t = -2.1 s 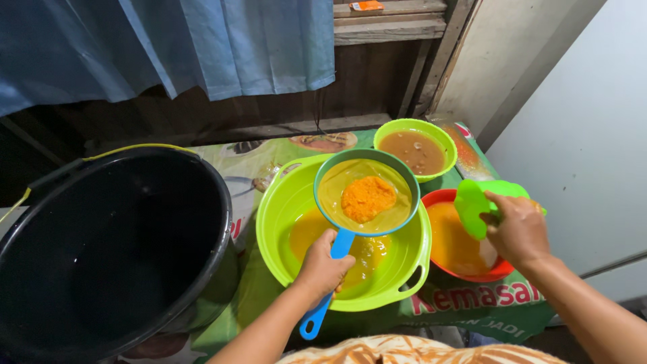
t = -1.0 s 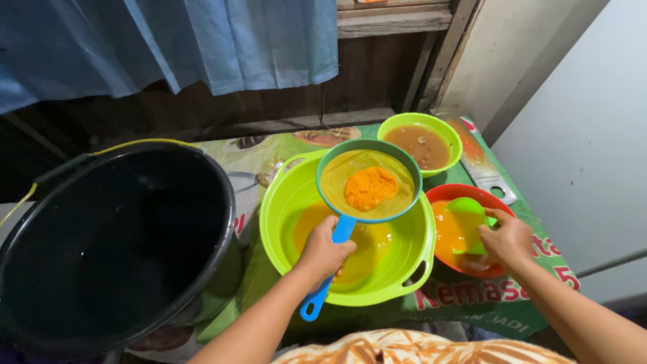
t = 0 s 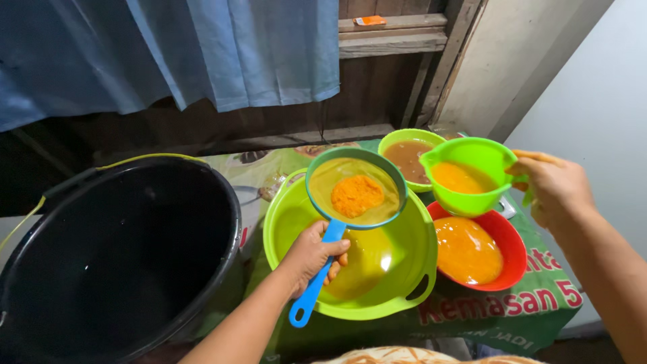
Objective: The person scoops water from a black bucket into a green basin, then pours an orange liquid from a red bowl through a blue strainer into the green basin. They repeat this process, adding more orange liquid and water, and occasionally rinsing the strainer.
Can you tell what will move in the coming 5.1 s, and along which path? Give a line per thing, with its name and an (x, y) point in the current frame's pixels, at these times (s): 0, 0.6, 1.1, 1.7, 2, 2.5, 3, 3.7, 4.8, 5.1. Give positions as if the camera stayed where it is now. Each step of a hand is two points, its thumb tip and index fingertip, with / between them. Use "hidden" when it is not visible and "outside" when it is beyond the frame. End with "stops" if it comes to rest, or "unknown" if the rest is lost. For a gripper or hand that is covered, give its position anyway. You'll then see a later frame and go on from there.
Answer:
blue-handled strainer: (355, 190) (353, 200) (345, 192) (350, 191) (352, 191) (354, 193) (358, 200) (361, 202) (363, 207) (359, 210)
green plastic measuring cup: (469, 176) (415, 165) (396, 162) (373, 143) (373, 147) (483, 167) (484, 227) (462, 241) (421, 171) (392, 164)
orange grated pulp: (357, 195) (353, 203) (349, 196) (358, 197) (360, 197) (361, 199) (366, 205) (368, 209) (370, 213) (365, 216)
left hand: (347, 240)/(341, 236) (330, 241)/(332, 243) (332, 219)/(326, 233) (338, 218)/(330, 233) (340, 217)/(332, 231) (339, 223)/(331, 236) (344, 229)/(337, 242) (345, 233)/(339, 245) (351, 237)/(344, 249) (347, 239)/(341, 249)
right hand: (518, 165)/(511, 158) (435, 144)/(433, 129) (411, 143)/(407, 127) (384, 168)/(365, 149) (387, 162)/(377, 141) (516, 164)/(524, 155) (485, 239)/(488, 212) (479, 244)/(488, 228) (434, 159)/(437, 136) (401, 160)/(394, 139)

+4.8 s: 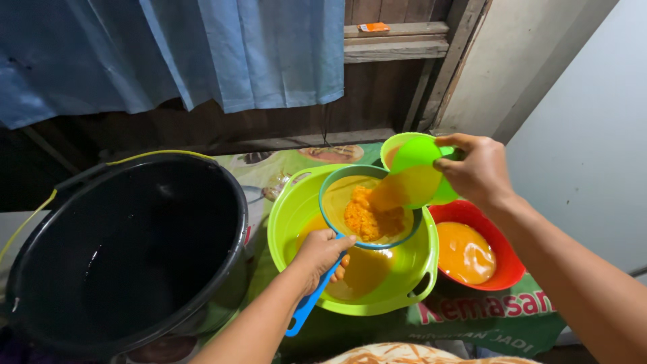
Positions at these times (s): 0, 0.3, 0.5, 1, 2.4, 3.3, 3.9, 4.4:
green plastic measuring cup: (425, 173) (395, 166) (384, 151) (415, 165) (462, 246) (426, 186) (397, 175) (401, 186)
orange grated pulp: (373, 214) (369, 217) (364, 213) (361, 203) (370, 212) (371, 211) (368, 217) (368, 217)
right hand: (437, 162)/(440, 139) (405, 162)/(399, 141) (395, 172)/(380, 153) (449, 156)/(452, 140) (478, 247)/(485, 236) (441, 185)/(446, 159) (411, 210)/(391, 189) (424, 198)/(430, 170)

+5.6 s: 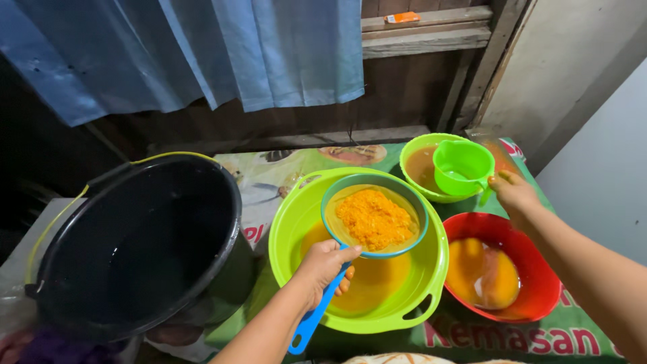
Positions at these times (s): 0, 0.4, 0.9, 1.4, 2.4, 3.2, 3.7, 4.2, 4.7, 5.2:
blue-handled strainer: (373, 217) (382, 220) (378, 225) (380, 222) (369, 222) (359, 222) (361, 222) (361, 220) (369, 220) (369, 222)
green plastic measuring cup: (463, 168) (467, 162) (453, 156) stops
red plastic bowl: (499, 267) (499, 267) (499, 266) (526, 257) (419, 178) (344, 180) (367, 174) (517, 174) (522, 260) (488, 247)
orange grated pulp: (375, 218) (383, 221) (379, 226) (381, 223) (369, 226) (359, 229) (360, 228) (360, 224) (369, 225) (367, 225)
left hand: (359, 248)/(349, 259) (367, 254)/(357, 263) (365, 258)/(354, 268) (366, 254)/(357, 262) (356, 257)/(351, 263) (344, 256)/(339, 261) (346, 255)/(342, 259) (347, 255)/(339, 262) (355, 255)/(346, 262) (352, 261)/(346, 264)
right hand: (492, 181)/(499, 172) (456, 185)/(452, 178) (529, 278)/(533, 296) (573, 280)/(571, 289) (489, 166)/(476, 143) (429, 177)/(418, 142) (447, 168)/(446, 140) (536, 214)/(535, 210) (518, 285)/(516, 284) (490, 244)/(517, 234)

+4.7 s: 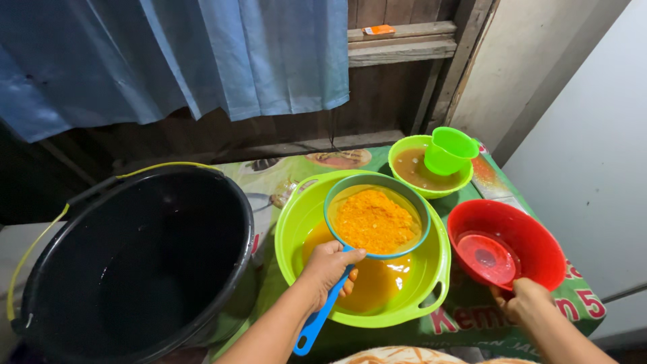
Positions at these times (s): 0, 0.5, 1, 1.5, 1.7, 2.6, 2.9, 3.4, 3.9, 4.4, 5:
blue-handled strainer: (375, 217) (375, 219) (368, 219) (375, 218) (375, 218) (376, 223) (372, 222) (373, 222) (376, 220) (384, 222) (389, 221)
red plastic bowl: (505, 247) (482, 235) (523, 233) (522, 247) (500, 261) (489, 266) stops
orange grated pulp: (375, 221) (372, 223) (362, 224) (371, 224) (370, 223) (361, 227) (364, 226) (364, 227) (375, 223) (481, 266) (376, 227)
left hand: (364, 252)/(355, 260) (362, 257)/(355, 261) (357, 258)/(349, 262) (360, 258)/(353, 262) (362, 257)/(354, 261) (361, 262)/(354, 266) (359, 263)/(352, 266) (357, 266)/(353, 266) (361, 261)/(355, 264) (367, 262)/(362, 265) (371, 263)/(365, 265)
right hand: (502, 271)/(499, 271) (479, 233)/(501, 223) (469, 229)/(482, 222) (475, 266)/(474, 252) (462, 287)/(459, 278) (357, 240)/(361, 211) (375, 181)/(366, 191) (367, 191)/(364, 192) (397, 187)/(388, 186) (486, 235)/(483, 243) (365, 219)/(373, 202)

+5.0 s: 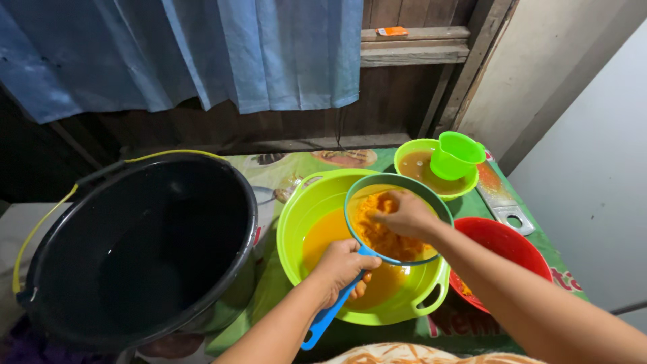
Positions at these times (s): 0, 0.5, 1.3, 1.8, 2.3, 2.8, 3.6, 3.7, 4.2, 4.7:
orange grated pulp: (386, 224) (380, 224) (387, 221) (389, 224) (487, 267) (480, 293) stops
right hand: (372, 217)/(381, 201) (378, 257)/(362, 228) (385, 192)/(387, 191) (392, 197)/(392, 207) (492, 247)/(488, 242) (415, 198)/(411, 193) (395, 245)/(380, 232) (385, 254)/(379, 235) (400, 181)/(384, 198) (390, 178)/(397, 200)

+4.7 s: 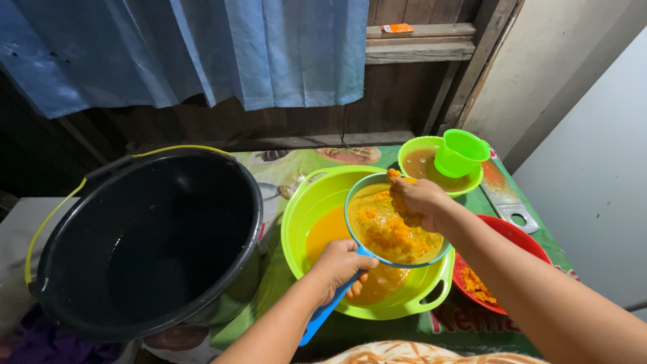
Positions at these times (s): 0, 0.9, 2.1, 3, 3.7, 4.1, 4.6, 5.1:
blue-handled strainer: (397, 221) (391, 213) (404, 205) (400, 202) (402, 208) (404, 210) (397, 213) (397, 213)
left hand: (375, 262)/(370, 263) (370, 253)/(366, 254) (379, 246)/(373, 247) (377, 243)/(370, 246) (378, 249)/(371, 250) stops
right hand: (391, 174)/(397, 196) (473, 190)/(468, 204) (405, 207)/(397, 196) (396, 194)/(388, 199) (396, 164)/(404, 190) (389, 181)/(396, 206) (489, 224)/(495, 244) (495, 244)/(488, 236)

